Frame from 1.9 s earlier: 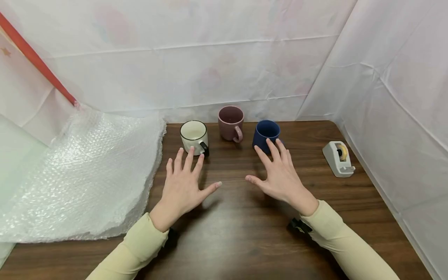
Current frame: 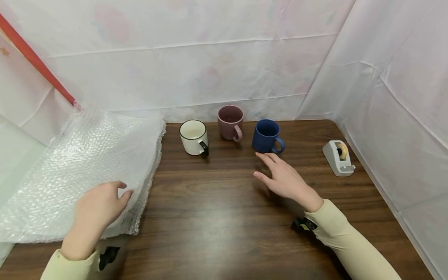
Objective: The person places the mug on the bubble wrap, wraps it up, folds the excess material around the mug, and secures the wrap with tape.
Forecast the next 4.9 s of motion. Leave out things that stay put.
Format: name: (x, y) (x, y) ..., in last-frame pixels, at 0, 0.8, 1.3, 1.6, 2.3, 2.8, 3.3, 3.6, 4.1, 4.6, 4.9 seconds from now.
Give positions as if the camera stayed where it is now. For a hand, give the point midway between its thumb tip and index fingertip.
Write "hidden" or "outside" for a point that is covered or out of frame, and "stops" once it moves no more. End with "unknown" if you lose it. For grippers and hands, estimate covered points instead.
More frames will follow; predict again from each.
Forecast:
bubble wrap sheet: (94, 170) (104, 150) (118, 146) (146, 142) (190, 151) (205, 159) (222, 164) (227, 174) (227, 187) stops
left hand: (121, 190) (89, 172) (96, 170) (115, 179) (181, 215) (190, 220) (179, 203) (180, 202) (181, 215) (176, 202) (178, 201)
right hand: (249, 163) (253, 161) (254, 161) (255, 161) (265, 144) (259, 159) (272, 191) (276, 206) (272, 211) (268, 191) (266, 189)

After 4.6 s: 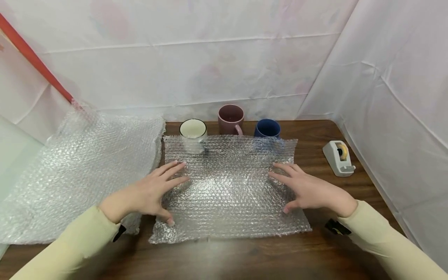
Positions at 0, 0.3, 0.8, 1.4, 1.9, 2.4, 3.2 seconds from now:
right hand: (271, 192) (267, 190) (269, 190) (273, 160) (274, 143) (274, 148) (272, 144)

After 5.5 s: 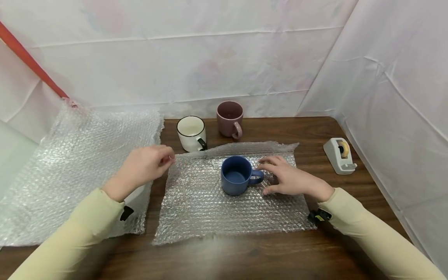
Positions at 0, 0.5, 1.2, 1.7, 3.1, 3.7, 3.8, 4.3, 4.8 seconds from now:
left hand: (166, 163) (162, 160) (169, 162) (193, 167) (224, 180) (227, 177) (228, 176) (228, 173) (228, 169)
right hand: (253, 182) (256, 186) (256, 186) (257, 187) (257, 182) (293, 198) (291, 203) (271, 179) (244, 167)

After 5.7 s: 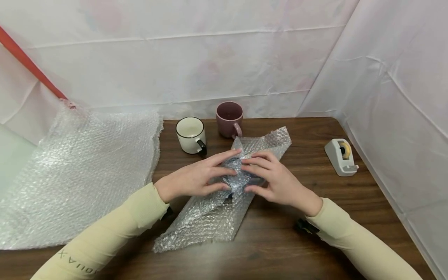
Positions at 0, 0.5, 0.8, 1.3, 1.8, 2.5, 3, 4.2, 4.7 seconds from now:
bubble wrap sheet: (229, 197) (228, 196) (228, 196) (228, 195) (227, 195) (232, 191) (237, 187) (246, 177) (246, 176)
left hand: (227, 183) (224, 183) (213, 183) (193, 225) (170, 230) (175, 206) (210, 178) (232, 170) (231, 186)

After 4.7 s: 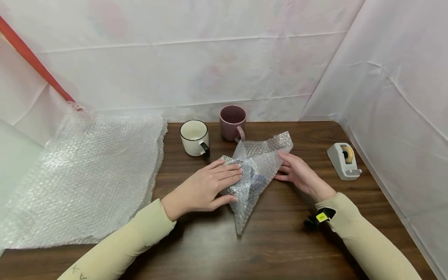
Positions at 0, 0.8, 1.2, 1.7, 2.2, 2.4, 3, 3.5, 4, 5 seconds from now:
bubble wrap sheet: (249, 179) (250, 177) (247, 179) (244, 183) (241, 184) (241, 183) (240, 182) (241, 181) (242, 181) (249, 180)
left hand: (234, 188) (230, 185) (230, 174) (225, 184) (223, 180) (223, 179) (228, 185) (228, 189) (235, 189) (238, 190)
right hand: (271, 152) (273, 154) (266, 161) (255, 167) (243, 176) (242, 177) (235, 189) (242, 183) (248, 179) (345, 158)

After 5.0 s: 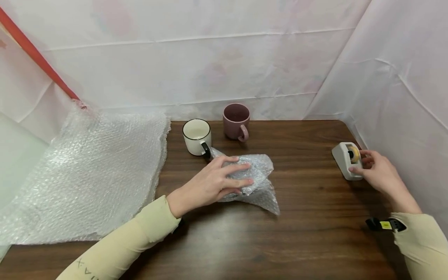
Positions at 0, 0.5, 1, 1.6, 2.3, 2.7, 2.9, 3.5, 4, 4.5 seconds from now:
piece of clear tape: hidden hidden (365, 162) (366, 167) (359, 176) (359, 176) (359, 176) (346, 184) (322, 176) (271, 185)
right hand: (350, 158) (352, 162) (357, 163) (365, 170) (353, 179) (353, 180) (353, 180) (342, 184) (314, 173) (270, 188)

